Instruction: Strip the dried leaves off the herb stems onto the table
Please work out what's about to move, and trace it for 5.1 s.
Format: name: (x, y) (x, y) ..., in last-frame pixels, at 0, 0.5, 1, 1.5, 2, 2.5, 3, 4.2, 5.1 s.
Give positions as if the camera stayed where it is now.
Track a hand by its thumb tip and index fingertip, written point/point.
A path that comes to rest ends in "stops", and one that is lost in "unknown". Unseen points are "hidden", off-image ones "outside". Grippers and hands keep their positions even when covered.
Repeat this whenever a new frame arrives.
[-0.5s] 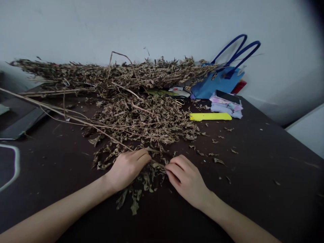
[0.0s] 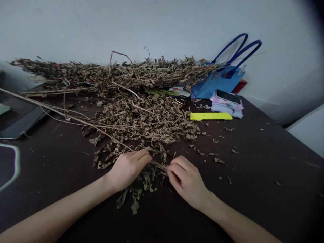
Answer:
left hand: (147, 162)/(150, 162) (146, 161)/(150, 163) (146, 160)/(149, 161) (149, 162)/(153, 156) (151, 168)/(155, 167) (150, 167)/(155, 167) (150, 168)/(155, 168) stops
right hand: (172, 170)/(168, 175) (174, 166)/(174, 172) (174, 172)/(172, 171) (173, 170)/(171, 174) (170, 175)/(168, 177) (170, 171)/(171, 176) (173, 168)/(166, 165) (173, 168)/(166, 169) (170, 176)/(169, 179)

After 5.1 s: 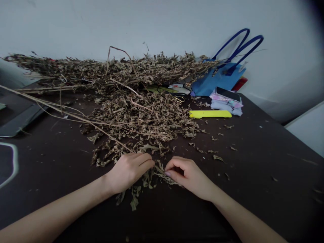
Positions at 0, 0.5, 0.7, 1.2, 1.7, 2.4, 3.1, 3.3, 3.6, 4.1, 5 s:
left hand: (149, 166)/(154, 167) (149, 165)/(154, 166) (149, 165)/(153, 166) (148, 163)/(153, 163) (147, 162)/(151, 162) (145, 159)/(150, 159) (145, 159)/(149, 158) (145, 157)/(148, 157) (146, 157)/(148, 156) (146, 157)/(148, 156) (143, 155)/(146, 154)
right hand: (169, 173)/(168, 176) (170, 168)/(171, 174) (170, 168)/(172, 174) (177, 156)/(179, 161) (175, 172)/(178, 176) (176, 163)/(180, 170) (173, 170)/(167, 168) (173, 170)/(168, 168) (175, 169)/(170, 170) (179, 164)/(172, 168) (178, 161)/(172, 164)

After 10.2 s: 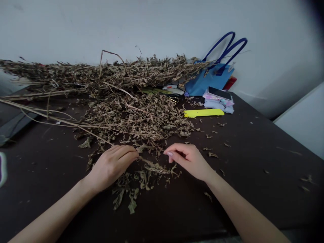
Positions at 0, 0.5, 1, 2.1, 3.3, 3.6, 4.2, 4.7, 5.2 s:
left hand: (132, 160)/(137, 157) (132, 159)/(138, 155) (135, 162)/(139, 159) (134, 161)/(139, 155) (136, 168)/(142, 167) (138, 168)/(143, 169) (138, 168)/(146, 165) (139, 171)/(146, 170) (141, 172)/(146, 170)
right hand: (169, 153)/(164, 156) (163, 175)/(162, 173) (162, 180)/(155, 165) (160, 169)/(153, 163) (159, 170)/(152, 164) (157, 169)/(151, 168) (157, 170)/(153, 161) (156, 173)/(152, 171) (153, 172)/(150, 166)

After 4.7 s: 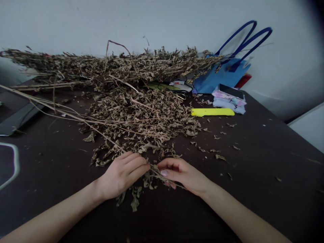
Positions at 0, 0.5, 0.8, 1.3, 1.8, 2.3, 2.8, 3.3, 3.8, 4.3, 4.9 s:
right hand: (161, 173)/(157, 170) (159, 172)/(155, 165) (160, 168)/(157, 159) (166, 159)/(164, 153) (174, 151)/(172, 146) (171, 156)/(165, 151) (160, 171)/(154, 171) (159, 171)/(155, 171) (156, 170)/(158, 177) (158, 170)/(158, 177) (160, 171)/(156, 175)

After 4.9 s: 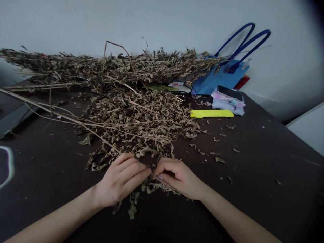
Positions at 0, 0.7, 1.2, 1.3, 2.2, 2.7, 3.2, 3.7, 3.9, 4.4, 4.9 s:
left hand: (142, 176)/(151, 172) (145, 176)/(153, 174) (145, 176)/(153, 174) (145, 175)/(153, 174) (146, 173)/(153, 172) (148, 175)/(154, 174) (150, 176)/(155, 178) (144, 171)/(154, 169) (144, 171)/(153, 168) (145, 166)/(154, 163) (145, 166)/(154, 163)
right hand: (158, 176)/(155, 181) (163, 179)/(156, 180) (162, 178)/(159, 180) (162, 178)/(159, 180) (162, 171)/(154, 175) (161, 175)/(154, 178) (165, 167)/(156, 167) (174, 158)/(168, 157) (171, 162)/(168, 164) (168, 175)/(159, 171) (166, 172)/(163, 176)

